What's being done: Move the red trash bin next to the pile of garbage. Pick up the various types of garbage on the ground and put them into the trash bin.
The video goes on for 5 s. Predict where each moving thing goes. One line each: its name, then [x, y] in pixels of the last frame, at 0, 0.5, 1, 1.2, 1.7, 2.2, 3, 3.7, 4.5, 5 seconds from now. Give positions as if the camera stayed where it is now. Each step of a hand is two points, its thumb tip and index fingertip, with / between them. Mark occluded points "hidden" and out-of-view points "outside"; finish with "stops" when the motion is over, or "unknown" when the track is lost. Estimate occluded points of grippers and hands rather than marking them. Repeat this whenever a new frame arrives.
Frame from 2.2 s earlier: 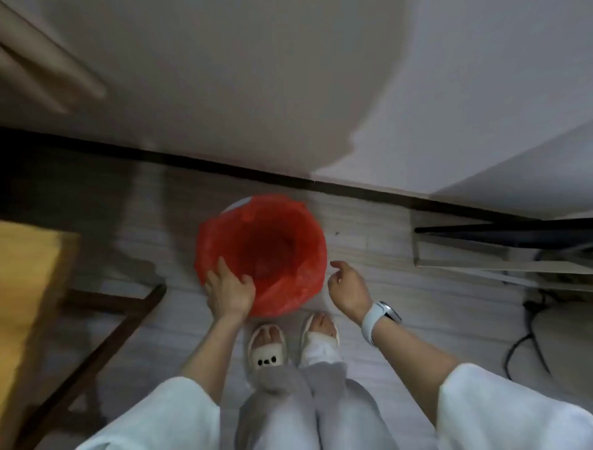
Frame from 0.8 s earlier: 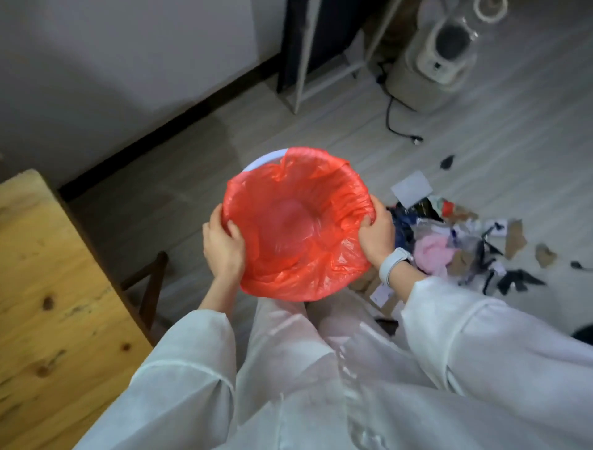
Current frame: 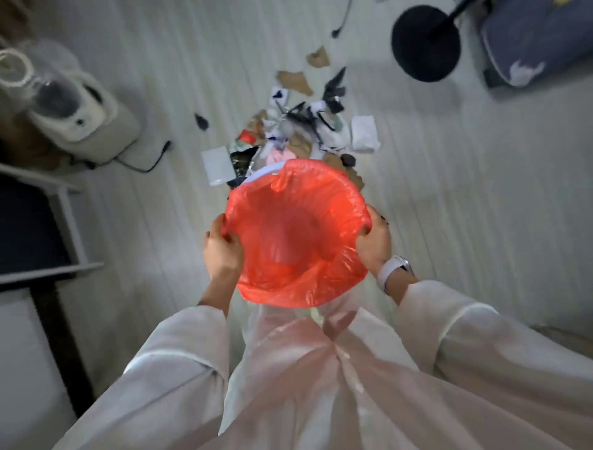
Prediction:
trash bin with red liner: [296, 233] [361, 201] [471, 165] [481, 148] [470, 87] [440, 91] [414, 176] [383, 215] [383, 230] [383, 230]
left hand: [226, 233]/[221, 213] [313, 177]/[307, 158] [459, 137]/[447, 122] [474, 119]/[463, 105] [464, 82]/[445, 72] [475, 109]/[451, 112] [447, 197]/[436, 208] [424, 217]/[419, 234] [387, 129]/[374, 145] [370, 134]/[354, 147]
right hand: [366, 227]/[360, 207] [436, 200]/[436, 184] [561, 162]/[556, 145] [571, 142]/[566, 127] [559, 33]/[538, 23] [495, 9]/[473, 1] [424, 139]/[407, 145] [398, 171]/[382, 175] [371, 104]/[365, 110] [365, 130]/[353, 130]

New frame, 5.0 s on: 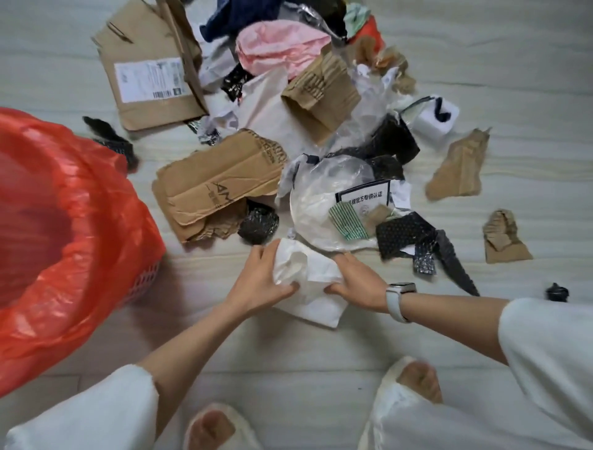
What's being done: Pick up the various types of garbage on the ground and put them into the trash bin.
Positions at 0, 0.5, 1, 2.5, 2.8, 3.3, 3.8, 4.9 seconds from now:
white paper packet: [309, 281] [131, 13] [39, 258] hidden hidden hidden hidden hidden
translucent white plastic bag: [320, 199] [320, 199] [320, 199] [305, 248] [300, 257] [191, 70] outside outside
printed white card with green scrap: [361, 204] [361, 204] hidden [350, 242] [348, 241] [293, 41] outside [66, 224]
left hand: [304, 284]/[287, 238] [97, 11]/outside [12, 261]/outside [281, 228]/[309, 210] [282, 222]/[304, 214] outside outside outside
right hand: [323, 287]/[330, 263] [200, 48]/[202, 5] [111, 131]/[97, 99] [353, 270]/[347, 215] [358, 238]/[357, 214] [325, 16]/outside outside [49, 303]/[48, 283]

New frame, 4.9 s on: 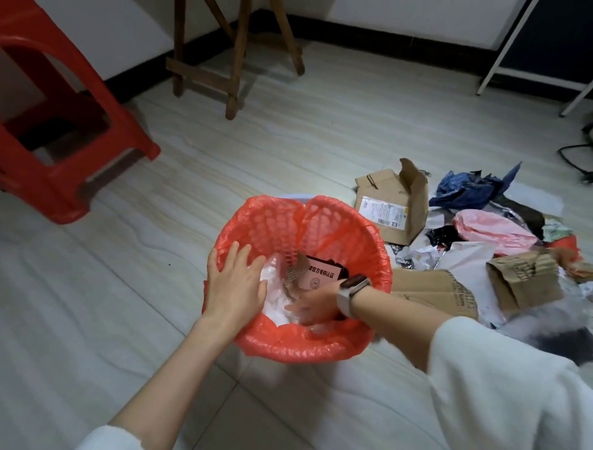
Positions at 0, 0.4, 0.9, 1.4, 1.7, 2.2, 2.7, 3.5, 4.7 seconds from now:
long black bubble wrap piece: outside outside outside outside outside outside outside [448, 239] [297, 284]
black plastic scrap with paper bits: [556, 417] [556, 417] [573, 412] [537, 429] [532, 433] [523, 441] [492, 412] [384, 202] hidden
small torn cardboard scrap: outside outside outside outside outside outside outside [458, 207] [338, 265]
left hand: [259, 289]/[256, 272] [432, 229]/[435, 216] [562, 449]/[585, 410] [512, 424]/[528, 430] outside outside/[539, 424] [488, 420]/[499, 396] [377, 199]/[389, 182] [453, 346]/[452, 326]
right hand: [298, 319]/[292, 304] [476, 245]/[455, 239] outside outside outside outside outside [470, 226]/[483, 226] [510, 320]/[499, 313]

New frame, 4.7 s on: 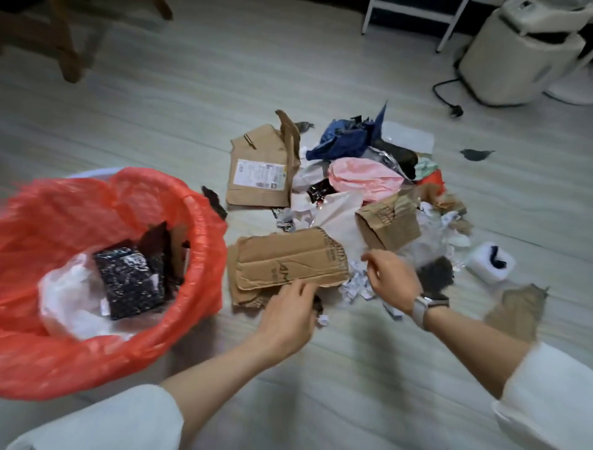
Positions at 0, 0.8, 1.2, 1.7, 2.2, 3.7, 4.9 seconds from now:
crumpled black bubble wrap wad: [316, 304] [318, 324] [327, 320] [341, 331] [338, 325] hidden hidden
clear plastic wrap with paper scraps: [359, 281] [349, 321] [385, 314] [404, 311] [393, 316] [140, 219] [154, 281]
left hand: [312, 307]/[315, 286] [310, 346]/[311, 336] [333, 323]/[330, 302] [330, 333]/[348, 312] [323, 312]/[339, 309] [97, 267]/[83, 232] [138, 142]/[152, 132]
right hand: [371, 266]/[364, 261] [344, 345]/[349, 314] [374, 318]/[367, 308] [398, 316]/[410, 288] [390, 323]/[398, 306] [167, 205]/[158, 200] [231, 129]/[223, 124]

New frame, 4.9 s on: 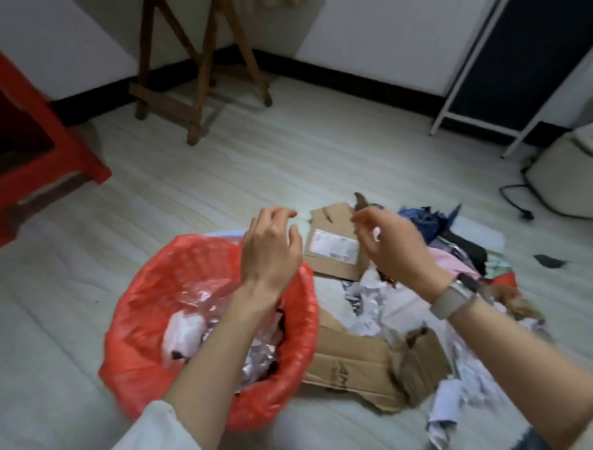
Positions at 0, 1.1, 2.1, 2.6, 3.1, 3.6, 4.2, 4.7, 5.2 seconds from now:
oval black bubble wrap piece: hidden outside outside outside [486, 347] [294, 245] [252, 333] stops
crumpled white paper scraps: hidden [486, 380] [458, 385] [450, 405] [467, 333] [238, 245] [216, 336] stops
tiny white paper ball: outside outside outside outside outside outside outside [355, 408] [291, 288]
left hand: [293, 225]/[294, 214] [487, 408]/[493, 372] [460, 380]/[472, 374] [464, 419]/[438, 397] [475, 343]/[467, 318] [251, 256]/[233, 221] [398, 387]/[409, 368] outside/[353, 424] [361, 381]/[367, 370]
right hand: [358, 223]/[350, 216] outside outside outside [498, 346]/[499, 334] [299, 252]/[303, 235] [405, 380]/[397, 374] outside [298, 271]/[291, 262]

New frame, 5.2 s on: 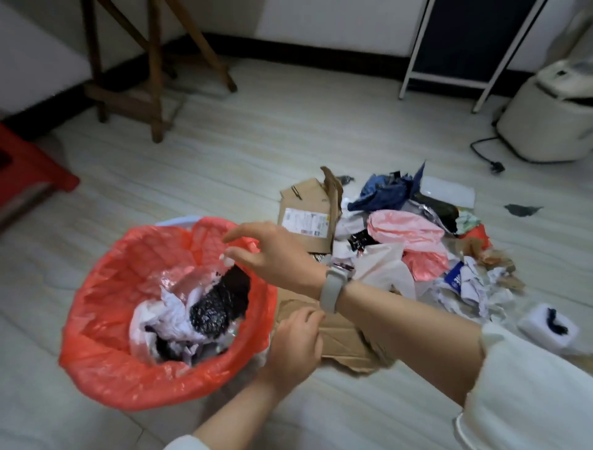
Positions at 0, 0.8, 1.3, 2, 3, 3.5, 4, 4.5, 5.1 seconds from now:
pink plastic bag: [408, 237] [408, 237] [440, 207] [337, 199] [215, 318] [196, 319] stops
white wrapping sheet: [382, 267] [382, 267] [382, 267] [382, 267] [382, 267] [382, 267] [349, 265] [372, 240] [207, 264]
left hand: [318, 341]/[324, 330] [387, 265]/[375, 237] [421, 217]/[375, 185] [336, 201]/[337, 154] [240, 327]/[234, 294] [228, 213]/[219, 225] [332, 257]/[330, 238] [372, 249]/[368, 207] [204, 244]/[201, 217]
right hand: [229, 243]/[224, 235] [424, 253]/[438, 228] [462, 223]/[455, 209] [345, 182]/[348, 155] [247, 252]/[238, 223] [291, 209]/[278, 203] [361, 277]/[352, 258] [391, 226]/[374, 213] [273, 235]/[263, 224]

